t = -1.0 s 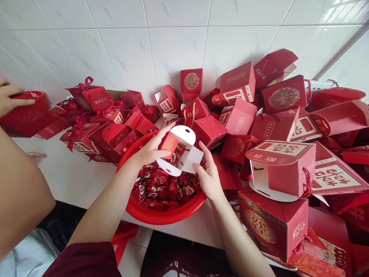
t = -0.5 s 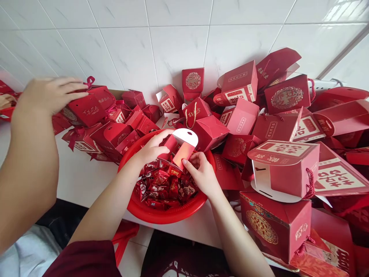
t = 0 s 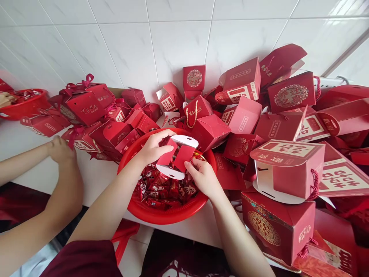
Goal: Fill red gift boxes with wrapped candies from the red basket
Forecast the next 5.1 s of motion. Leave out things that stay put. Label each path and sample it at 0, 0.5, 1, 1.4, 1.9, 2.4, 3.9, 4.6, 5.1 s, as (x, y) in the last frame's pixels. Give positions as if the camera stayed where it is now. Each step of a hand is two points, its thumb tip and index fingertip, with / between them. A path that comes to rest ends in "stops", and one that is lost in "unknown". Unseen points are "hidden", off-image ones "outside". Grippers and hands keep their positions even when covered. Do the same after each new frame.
red gift box with gold emblem and cord handle: (177, 156) (174, 163) (174, 146) (182, 153) (184, 154) (187, 152) (181, 164) (171, 188) (170, 185)
left hand: (173, 147)/(177, 140) (174, 147)/(183, 145) unknown
right hand: (185, 161)/(190, 175) (186, 164)/(194, 176) (185, 167)/(197, 142) (188, 166)/(202, 140) (191, 164)/(199, 142) (195, 164)/(207, 141) (232, 161)/(222, 165) (205, 165)/(207, 161) (185, 181)/(178, 179)

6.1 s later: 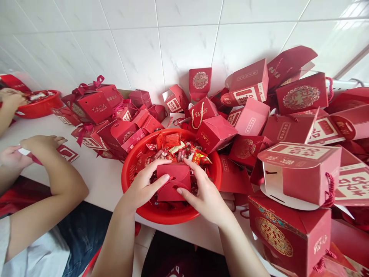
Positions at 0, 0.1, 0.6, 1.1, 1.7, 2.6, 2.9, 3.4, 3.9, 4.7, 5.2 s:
red gift box with gold emblem and cord handle: (174, 182) (174, 182) (175, 182) (177, 182) (176, 181) (176, 179) (178, 178) (180, 174) (178, 176) stops
left hand: (169, 176)/(171, 162) (171, 180)/(172, 161) (173, 184)/(172, 161) (171, 187)/(175, 162) (173, 186)/(176, 174) (177, 192)/(184, 163) (179, 193)/(182, 160) (175, 181)/(183, 160) (181, 196)/(183, 159) (188, 194)/(187, 158) (186, 194)/(187, 161)
right hand: (182, 190)/(185, 160) (182, 189)/(186, 159) (183, 189)/(185, 160) (178, 201)/(188, 161) (182, 192)/(179, 180) (183, 188)/(187, 163) (188, 186)/(189, 162) (189, 183)/(190, 157) (187, 184)/(188, 157) (191, 179)/(187, 158) (189, 178)/(187, 161)

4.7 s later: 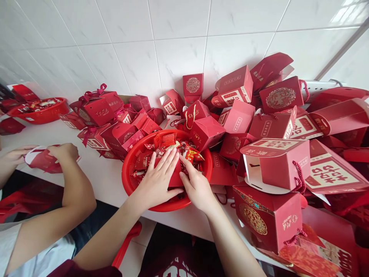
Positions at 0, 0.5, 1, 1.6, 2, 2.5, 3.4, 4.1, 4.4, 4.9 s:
red gift box with gold emblem and cord handle: (172, 171) (170, 171) (168, 172) (148, 117) (160, 123) (152, 121) (157, 125) (173, 140) (173, 142) (177, 139)
left hand: (181, 187)/(179, 154) (179, 187)/(178, 157) (164, 185)/(175, 163) (144, 120)/(135, 99) (165, 128)/(159, 115) (144, 116)/(148, 115) (142, 115)/(156, 121) (164, 124)/(174, 138) (165, 126)/(174, 141) (169, 129)/(175, 135)
right hand: (183, 173)/(179, 155) (181, 172)/(180, 158) (185, 169)/(187, 154) (190, 166)/(191, 156) (188, 169)/(188, 157) (185, 171)/(184, 165) (175, 183)/(175, 189) stops

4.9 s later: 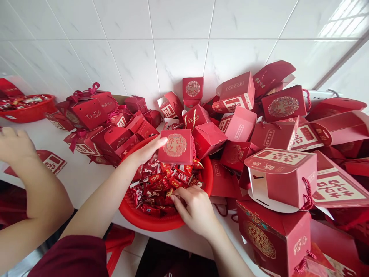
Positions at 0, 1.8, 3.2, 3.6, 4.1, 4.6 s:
red gift box with gold emblem and cord handle: (176, 147) (150, 110) stops
red gift box with gold emblem and cord handle: (209, 138) (209, 138) (200, 128) (188, 138) (177, 151) (182, 154)
left hand: (168, 137)/(174, 141) (154, 111)/(139, 96) (185, 117)/(192, 127) (173, 126)/(183, 135) (174, 144)/(172, 133) (170, 161)/(183, 144)
right hand: (175, 196)/(175, 202) (171, 201)/(172, 202) (178, 198)/(178, 204) (194, 183)/(197, 168) (190, 163)/(190, 167) (201, 161)/(196, 173)

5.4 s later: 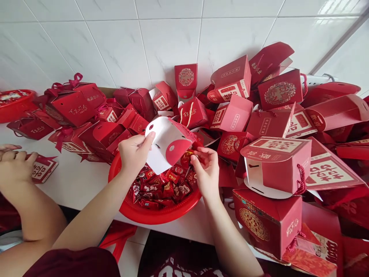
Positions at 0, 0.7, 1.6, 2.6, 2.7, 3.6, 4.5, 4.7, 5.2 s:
red gift box with gold emblem and cord handle: (170, 143) (179, 150) (175, 147) (177, 152) (176, 150) (171, 162) (154, 133) (140, 123) (139, 125)
left hand: (154, 136)/(150, 152) (164, 151)/(160, 167) unknown
right hand: (192, 156)/(198, 152) (179, 160)/(189, 161) (193, 166)/(190, 173) (196, 159)/(204, 160) (195, 159)/(206, 163) (183, 166)/(185, 176) (194, 166)/(186, 167) (201, 161)/(194, 161) (186, 159)/(183, 156)

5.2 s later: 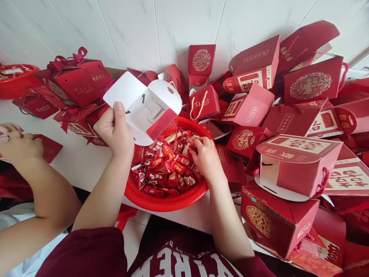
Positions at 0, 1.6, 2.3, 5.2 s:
red gift box with gold emblem and cord handle: (147, 109) (176, 151) hidden (176, 140)
handful of red wrapped candies: (191, 148) (180, 147) hidden (174, 143)
left hand: (120, 102)/(116, 128) (173, 133)/(160, 143) unknown
right hand: (193, 149)/(190, 146) (194, 147)/(198, 129) (218, 143)/(214, 137) (263, 195)/(249, 235)

